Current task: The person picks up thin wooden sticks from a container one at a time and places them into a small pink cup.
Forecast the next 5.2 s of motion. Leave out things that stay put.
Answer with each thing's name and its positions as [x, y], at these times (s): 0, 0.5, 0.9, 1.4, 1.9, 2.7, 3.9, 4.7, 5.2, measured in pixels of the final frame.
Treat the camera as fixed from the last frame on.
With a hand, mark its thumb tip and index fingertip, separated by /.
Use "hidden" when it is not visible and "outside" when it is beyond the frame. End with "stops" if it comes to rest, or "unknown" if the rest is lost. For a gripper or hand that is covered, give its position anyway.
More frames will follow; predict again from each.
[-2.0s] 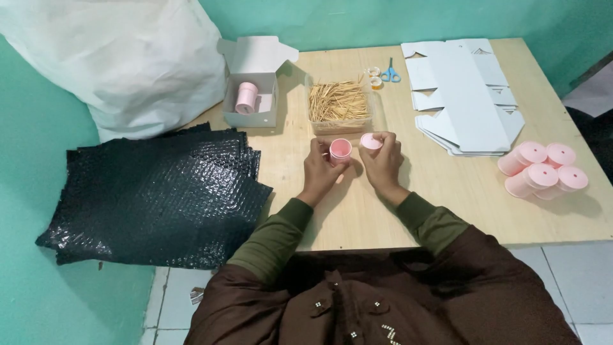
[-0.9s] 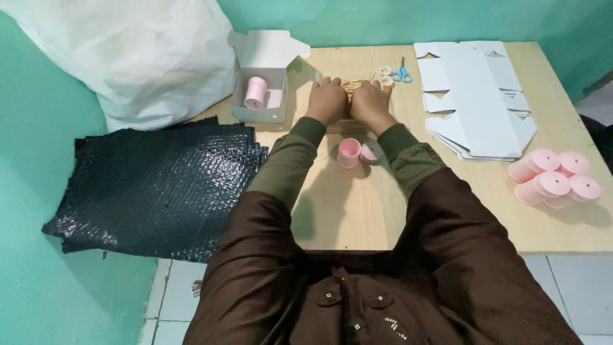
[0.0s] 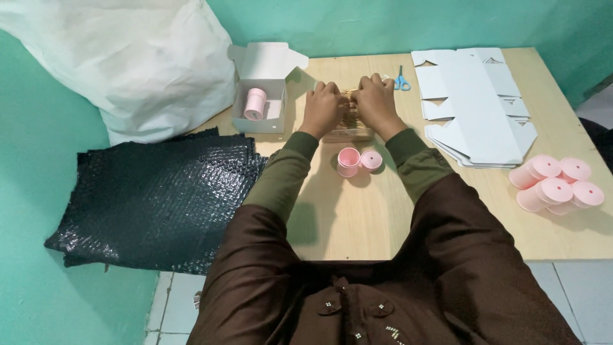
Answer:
small bunch of wooden sticks: hidden hidden [338, 86] [341, 84] [348, 100] [355, 95] [346, 161] hidden hidden
left hand: [343, 110]/[345, 104] [346, 98]/[347, 96] [340, 89]/[337, 86] [344, 90]/[341, 86] [348, 107]/[350, 101] [356, 98]/[355, 98] [347, 162]/[346, 154] [335, 154]/[331, 139] [341, 114]/[341, 112]
right hand: [351, 106]/[356, 103] [353, 90]/[351, 87] [357, 97]/[358, 93] [360, 104]/[375, 96] [357, 97]/[359, 97] [357, 89]/[357, 75] [349, 156]/[344, 148] [344, 163]/[348, 156] [353, 118]/[353, 116]

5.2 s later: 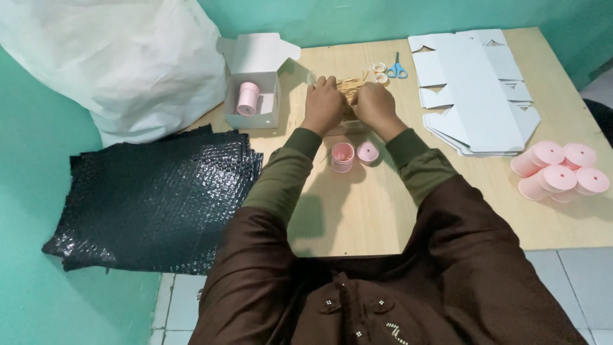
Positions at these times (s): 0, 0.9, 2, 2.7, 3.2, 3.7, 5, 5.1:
small bunch of wooden sticks: hidden [344, 88] [348, 79] [351, 83] [352, 136] [351, 157] hidden hidden
left hand: [342, 105]/[341, 102] [342, 92]/[342, 88] [347, 84]/[347, 78] [344, 92]/[338, 81] [355, 133]/[354, 118] [352, 151]/[352, 146] [333, 105]/[335, 103] [329, 104]/[332, 102]
right hand: [354, 109]/[354, 106] [351, 87]/[350, 85] [343, 85]/[347, 86] [349, 91]/[349, 91] [347, 142]/[349, 136] [354, 156]/[351, 150] [350, 108]/[352, 106] [355, 101]/[355, 103]

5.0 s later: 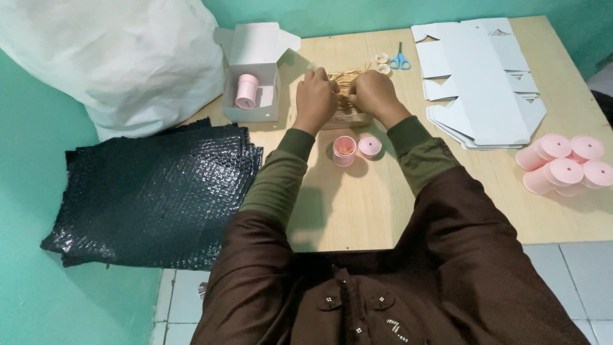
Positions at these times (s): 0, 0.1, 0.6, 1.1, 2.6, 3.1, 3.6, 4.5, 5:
small bunch of wooden sticks: hidden hidden hidden hidden hidden hidden hidden [347, 92] [345, 133]
left hand: [333, 96]/[335, 94] [329, 95]/[332, 93] [348, 75]/[348, 88] [348, 73]/[346, 69] [344, 126]/[339, 133] [340, 101]/[345, 97] [343, 102]/[341, 109] [351, 99]/[350, 94] [351, 138]/[348, 134]
right hand: [351, 99]/[352, 97] [356, 91]/[356, 93] [355, 72]/[356, 71] [347, 74]/[349, 69] [353, 130]/[354, 124] [351, 106]/[352, 103] [363, 107]/[360, 113] [345, 85]/[346, 76] [339, 126]/[337, 106]

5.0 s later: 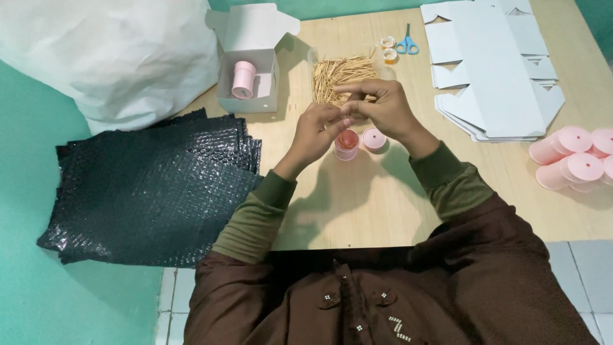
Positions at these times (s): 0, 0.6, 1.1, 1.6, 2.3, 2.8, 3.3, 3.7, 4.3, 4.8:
small bunch of wooden sticks: [347, 115] [345, 135] hidden hidden hidden hidden hidden hidden hidden hidden
small bunch of wooden sticks: hidden hidden hidden hidden [353, 49] [352, 91] [347, 133] [345, 133] hidden hidden
left hand: [352, 121]/[350, 116] [343, 144]/[345, 133] [334, 86]/[344, 82] [354, 85]/[347, 85] [354, 67]/[346, 54] [355, 103]/[348, 77] [346, 127]/[346, 116] [346, 128]/[347, 119] [342, 85]/[344, 84] [342, 78]/[341, 86]
right hand: [339, 108]/[338, 87] [346, 133]/[342, 127] [358, 86]/[351, 89] [355, 84]/[357, 83] [354, 53]/[354, 53] [351, 88]/[350, 88] [348, 130]/[349, 122] [347, 133]/[349, 125] [357, 87]/[356, 87] [359, 84]/[359, 90]

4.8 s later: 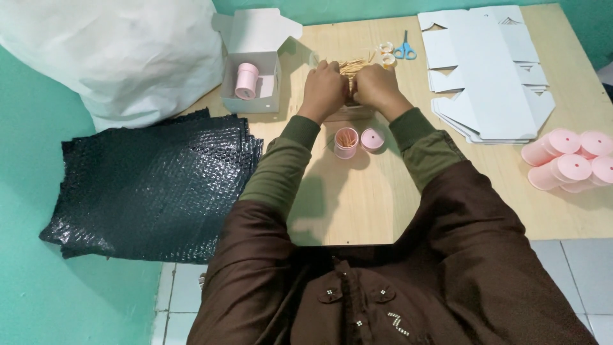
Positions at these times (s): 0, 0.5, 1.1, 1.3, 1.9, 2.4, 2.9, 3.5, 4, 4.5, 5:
small bunch of wooden sticks: hidden [361, 82] [355, 61] [350, 60] [357, 65] [358, 94] [354, 140] hidden hidden hidden hidden
left hand: [343, 85]/[342, 93] [335, 77]/[336, 77] [345, 62]/[331, 44] [350, 65]/[337, 41] [353, 62]/[358, 25] [356, 86]/[355, 55] [355, 137]/[360, 126] [337, 83]/[346, 89] [339, 83]/[341, 86] [336, 76]/[331, 62] [346, 61]/[343, 56]
right hand: [360, 91]/[359, 98] [360, 82]/[362, 84] [354, 69]/[358, 71] [353, 69]/[356, 68] [351, 69]/[355, 70] [355, 90]/[356, 96] [359, 139]/[357, 135] [356, 92]/[357, 97] [361, 89]/[362, 92] [360, 76]/[363, 79] [349, 70]/[352, 75]

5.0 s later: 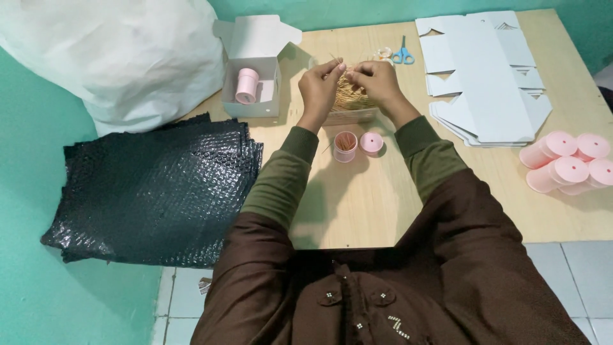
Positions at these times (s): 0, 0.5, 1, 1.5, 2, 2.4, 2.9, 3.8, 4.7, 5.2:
small bunch of wooden sticks: [341, 66] [345, 63] [350, 83] [346, 137] [344, 140] hidden hidden hidden hidden hidden
small bunch of wooden sticks: hidden hidden hidden hidden hidden hidden hidden [352, 61] [347, 75] [351, 125]
left hand: [344, 66]/[341, 61] [348, 68]/[347, 63] [353, 87]/[328, 47] [353, 142]/[338, 93] [336, 132]/[338, 97] [336, 83]/[346, 79] [337, 84]/[341, 85] [344, 60]/[347, 65] [347, 64]/[334, 37] [354, 140]/[342, 95]
right hand: [347, 74]/[349, 80] [351, 89]/[345, 84] [350, 73]/[345, 62] [349, 133]/[346, 127] [346, 138]/[345, 133] [359, 84]/[353, 85] [365, 83]/[364, 90] [350, 65]/[353, 68] [348, 83]/[350, 78] [358, 121]/[355, 112]

